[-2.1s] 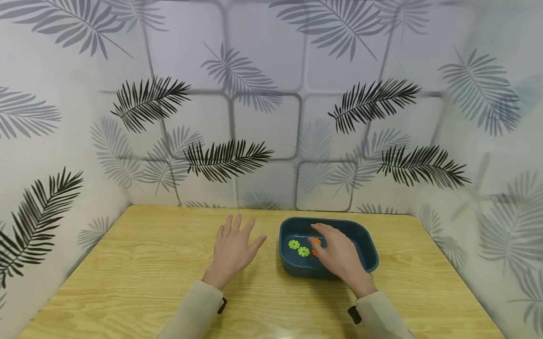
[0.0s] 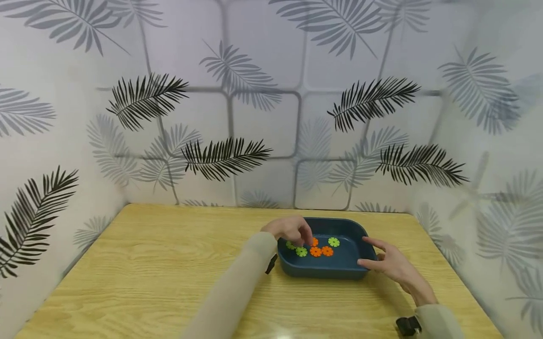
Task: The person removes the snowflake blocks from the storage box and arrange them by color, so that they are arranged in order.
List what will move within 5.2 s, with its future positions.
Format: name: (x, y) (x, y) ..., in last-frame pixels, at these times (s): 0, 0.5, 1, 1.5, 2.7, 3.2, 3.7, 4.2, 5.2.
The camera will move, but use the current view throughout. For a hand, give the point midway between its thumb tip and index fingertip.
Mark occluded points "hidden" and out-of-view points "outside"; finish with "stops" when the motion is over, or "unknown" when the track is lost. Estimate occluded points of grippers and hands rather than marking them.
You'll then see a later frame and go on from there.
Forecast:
lime green snowflake block: (301, 251) (301, 251) (304, 252) (308, 251) (306, 229) (300, 223) (288, 223) (263, 224) (251, 238)
left hand: (305, 238) (304, 245) (307, 246) (310, 245) (309, 225) (302, 219) (292, 218) (269, 220) (256, 234)

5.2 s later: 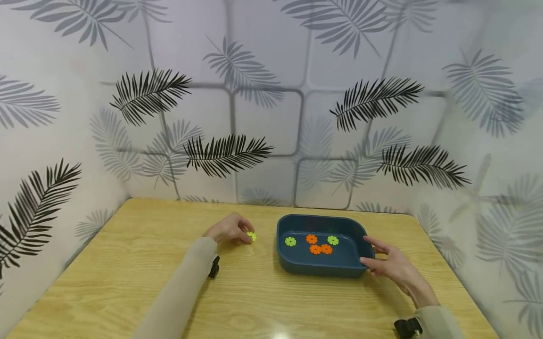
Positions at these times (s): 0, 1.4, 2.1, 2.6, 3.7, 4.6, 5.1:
lime green snowflake block: (290, 241) (290, 241) (290, 241) (290, 241) (290, 241) (293, 245) (303, 248)
left hand: (256, 232) (256, 226) (273, 216) (288, 216) (301, 228) (305, 232) (303, 241)

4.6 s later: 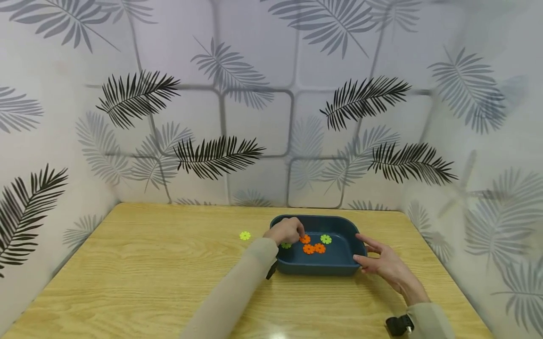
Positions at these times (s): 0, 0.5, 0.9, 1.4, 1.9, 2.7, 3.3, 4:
lime green snowflake block: (286, 245) (297, 248) (299, 249) (299, 246) (302, 245) (304, 232) (288, 221) (268, 219)
left hand: (298, 232) (296, 241) (299, 244) (300, 243) (304, 243) (308, 230) (294, 217) (275, 213)

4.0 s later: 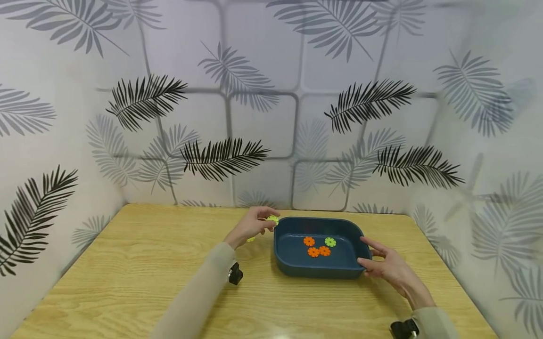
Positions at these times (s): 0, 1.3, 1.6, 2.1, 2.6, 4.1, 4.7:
lime green snowflake block: (272, 220) (242, 229) (238, 229) (232, 234) stops
left hand: (279, 214) (248, 223) (245, 224) (239, 228) stops

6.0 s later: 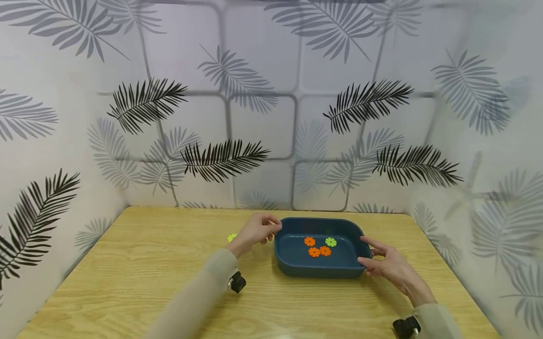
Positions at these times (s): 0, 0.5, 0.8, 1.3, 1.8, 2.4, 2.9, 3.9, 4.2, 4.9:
lime green snowflake block: (331, 242) (331, 242) (331, 242) (331, 242) (331, 242) (331, 242) (331, 245) (333, 254) stops
left hand: (282, 221) (292, 222) (300, 223) (316, 232) (325, 235) (327, 235) (326, 239) (329, 251) stops

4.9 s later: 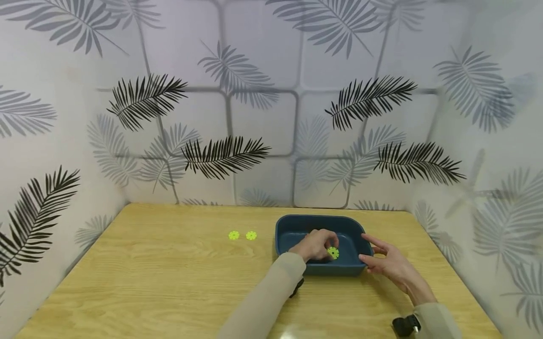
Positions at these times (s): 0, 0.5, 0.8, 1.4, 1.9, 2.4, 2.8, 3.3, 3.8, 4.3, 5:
lime green snowflake block: (333, 252) (336, 237) (331, 226) (305, 219) (269, 218) (230, 229) (219, 234) (217, 233) (217, 234) (217, 236) hidden
left hand: (331, 248) (335, 233) (330, 223) (306, 214) (272, 214) (235, 223) (227, 227) (225, 227) (226, 225) (236, 214) (262, 214)

